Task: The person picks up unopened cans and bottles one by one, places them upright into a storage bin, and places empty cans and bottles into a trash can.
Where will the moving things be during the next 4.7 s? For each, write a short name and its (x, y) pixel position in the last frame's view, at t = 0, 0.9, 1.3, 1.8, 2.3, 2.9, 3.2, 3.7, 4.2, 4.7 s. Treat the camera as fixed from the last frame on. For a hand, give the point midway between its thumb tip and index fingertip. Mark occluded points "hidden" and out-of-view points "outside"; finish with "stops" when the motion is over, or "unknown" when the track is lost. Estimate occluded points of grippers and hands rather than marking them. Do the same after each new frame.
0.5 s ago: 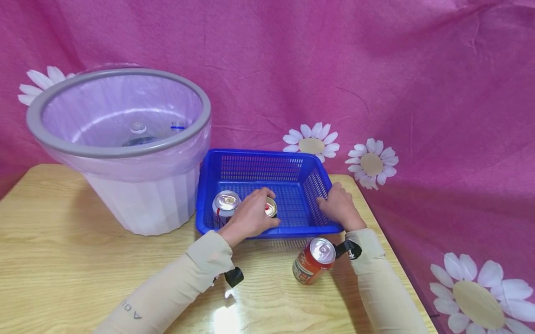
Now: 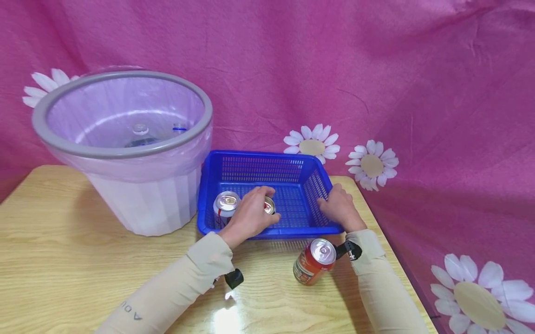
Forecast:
red-orange can: (314, 262) (314, 262) (314, 262) (314, 262) (316, 259) (319, 259) (321, 259) (324, 263) (324, 268) (323, 270)
left hand: (280, 202) (288, 196) (301, 206) (320, 233) (327, 246) (329, 247) (331, 249) (332, 254) (333, 260) (335, 264)

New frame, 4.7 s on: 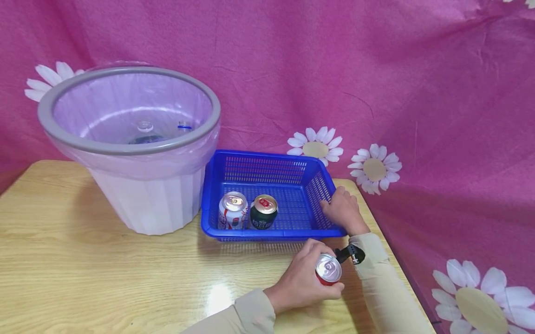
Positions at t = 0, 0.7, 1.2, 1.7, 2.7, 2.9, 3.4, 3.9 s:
red-orange can: (325, 273) (325, 273) (325, 273) (324, 274) (326, 277) (327, 271) (325, 261) (325, 244)
left hand: (338, 267) (338, 267) (337, 268) (336, 268) (338, 271) (340, 265) (339, 254) (340, 239)

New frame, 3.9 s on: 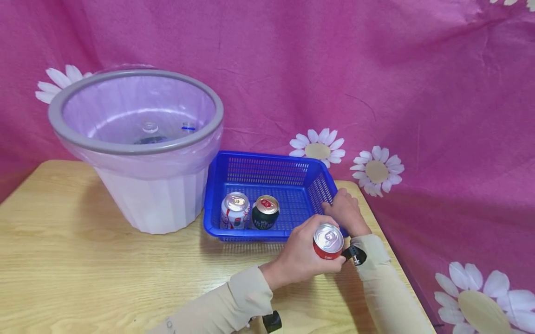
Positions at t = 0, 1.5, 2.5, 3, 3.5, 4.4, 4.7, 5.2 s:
red-orange can: (325, 245) (322, 213) (312, 202) (308, 206) (308, 210) (305, 214) stops
left hand: (340, 240) (336, 208) (324, 197) (320, 201) (318, 205) (315, 210) stops

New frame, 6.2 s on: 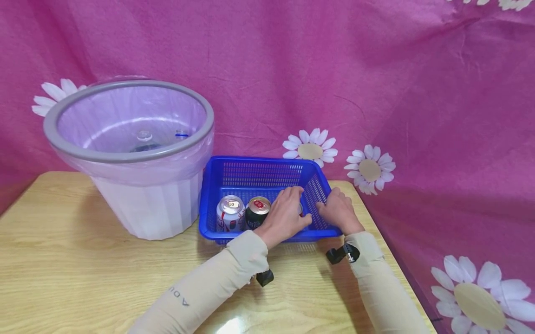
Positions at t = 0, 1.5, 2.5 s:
left hand: (307, 200) (262, 198) (217, 215)

